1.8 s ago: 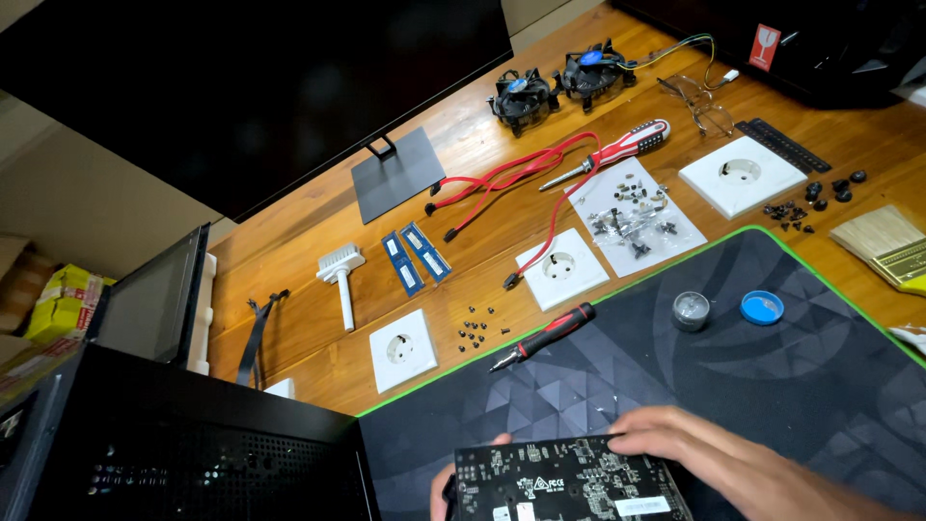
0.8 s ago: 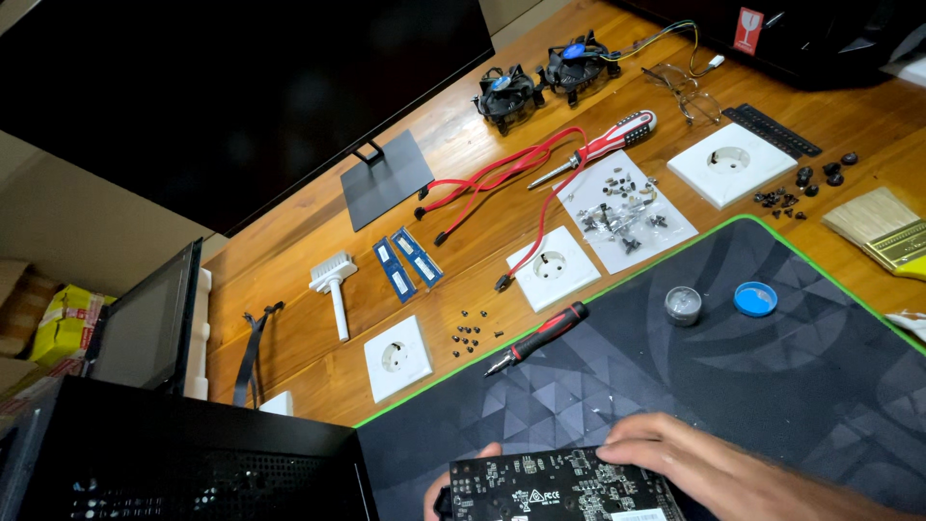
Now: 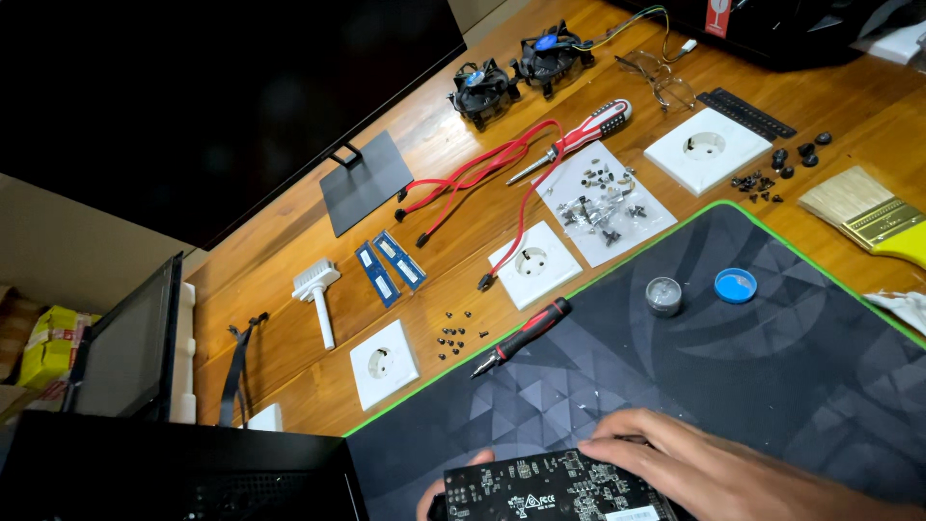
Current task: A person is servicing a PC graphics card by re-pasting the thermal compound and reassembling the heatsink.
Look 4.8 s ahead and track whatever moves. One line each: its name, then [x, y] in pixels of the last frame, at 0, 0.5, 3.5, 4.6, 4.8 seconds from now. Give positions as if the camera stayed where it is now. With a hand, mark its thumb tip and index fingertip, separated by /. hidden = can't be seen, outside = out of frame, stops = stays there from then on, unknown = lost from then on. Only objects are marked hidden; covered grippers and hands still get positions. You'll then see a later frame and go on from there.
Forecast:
black graphics card: [550, 489] [538, 512] [557, 516] outside outside
left hand: [502, 462]/[508, 465] outside/[449, 503] outside outside outside/[477, 491]
right hand: outside/[576, 456] outside/[566, 463] [608, 453]/[616, 460] outside/[571, 495] outside/[571, 484]

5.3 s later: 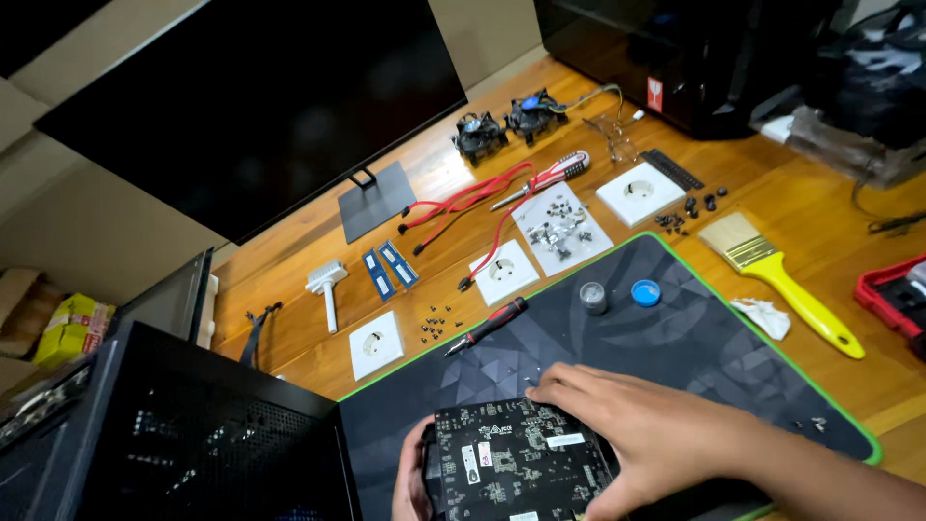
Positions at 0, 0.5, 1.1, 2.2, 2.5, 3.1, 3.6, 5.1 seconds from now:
left hand: [438, 446]/[441, 415] [464, 479]/[448, 430] [447, 477]/[458, 453] [516, 493]/[464, 424] [468, 467]/[457, 420] [500, 495]/[480, 426] [482, 472]/[484, 442] [474, 445]/[482, 444]
right hand: outside/[529, 401] outside/[535, 410] [559, 469]/[529, 410] [555, 488]/[536, 429] [558, 489]/[536, 427] [554, 482]/[529, 427] [566, 474]/[545, 438] [596, 496]/[578, 460]

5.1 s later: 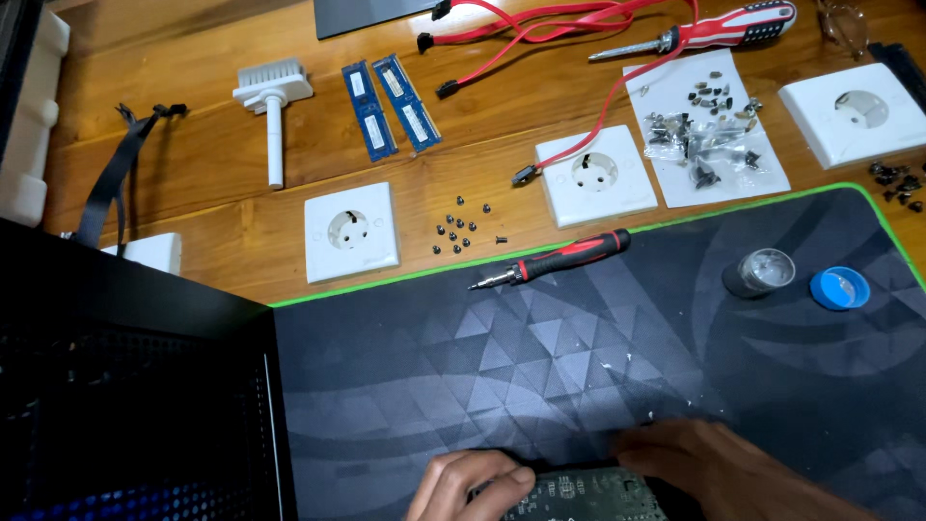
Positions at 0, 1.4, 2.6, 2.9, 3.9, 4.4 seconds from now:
black graphics card: [576, 495] [587, 506] outside [618, 510] outside outside
left hand: [530, 478]/[536, 471] [542, 487]/[546, 481] [520, 520]/[544, 479] outside/[529, 441] outside/[491, 464] outside/[470, 491]
right hand: outside/[612, 461] outside/[629, 469] outside/[648, 470] [673, 449]/[662, 410] outside/[645, 449] outside/[640, 474]

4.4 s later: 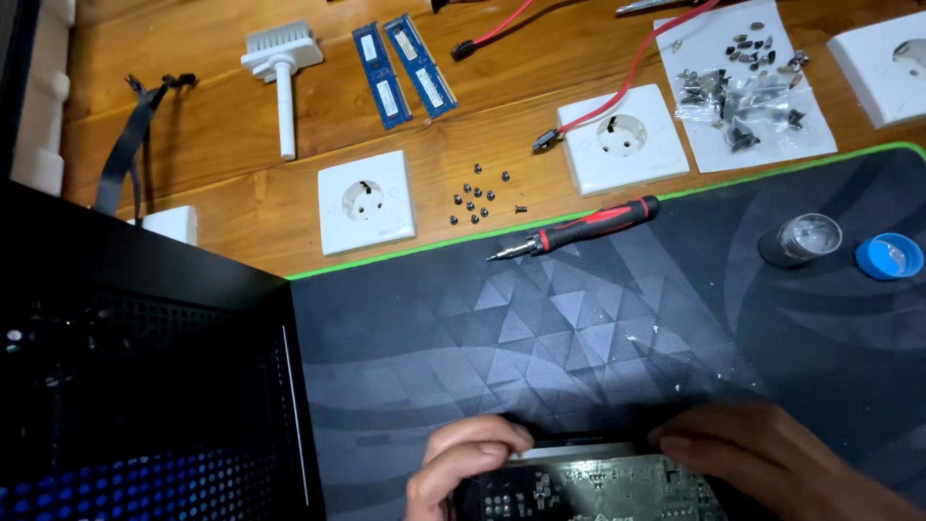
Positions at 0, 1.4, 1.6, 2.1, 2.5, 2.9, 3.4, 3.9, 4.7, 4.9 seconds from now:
black graphics card: [590, 489] [585, 490] [587, 490] [587, 490] [587, 487] [577, 483] stops
left hand: [489, 503]/[493, 455] [486, 496]/[487, 446] [489, 496]/[488, 450] [494, 496]/[493, 454] [489, 497]/[493, 458] [467, 463]/[504, 475] [453, 470]/[490, 474] [448, 470]/[487, 472] [450, 465]/[491, 465] [453, 462]/[490, 468]
right hand: outside/[663, 443] outside/[650, 441] outside/[652, 445] outside/[655, 446] outside/[654, 447] outside/[640, 456] stops

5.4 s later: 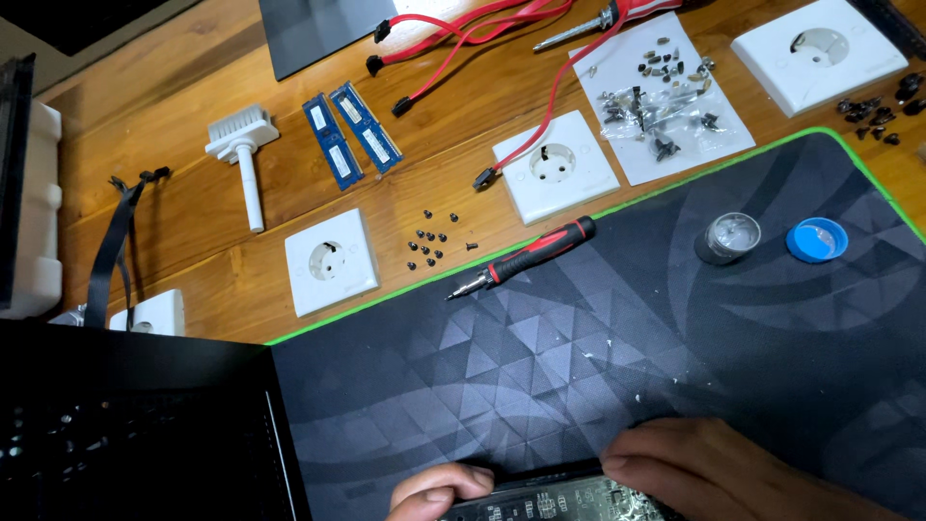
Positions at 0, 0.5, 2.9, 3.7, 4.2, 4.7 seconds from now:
black graphics card: [558, 499] [556, 496] [561, 474] [555, 476] [554, 494] [562, 498]
right hand: outside/[606, 468] outside/[610, 470] [612, 478]/[650, 488] [646, 514]/[599, 464] outside/[580, 485] outside/[598, 451]

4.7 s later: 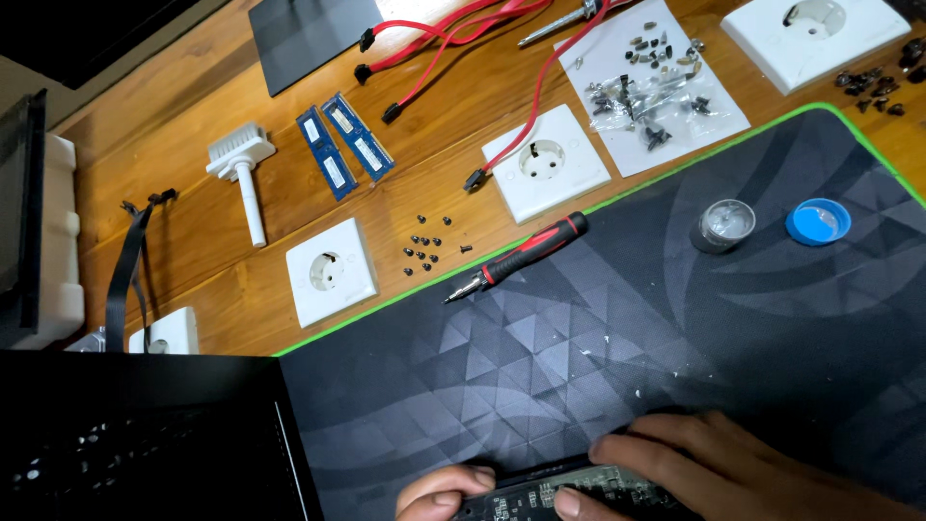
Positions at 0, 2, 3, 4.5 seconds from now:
black graphics card: [557, 496] [554, 494] [557, 502] [545, 474]
left hand: [448, 497]/[487, 491] [440, 495]/[467, 495] [435, 486]/[471, 480] [452, 463]/[480, 465]
right hand: outside/[590, 449] outside/[575, 458] outside/[572, 458] [620, 517]/[570, 473]

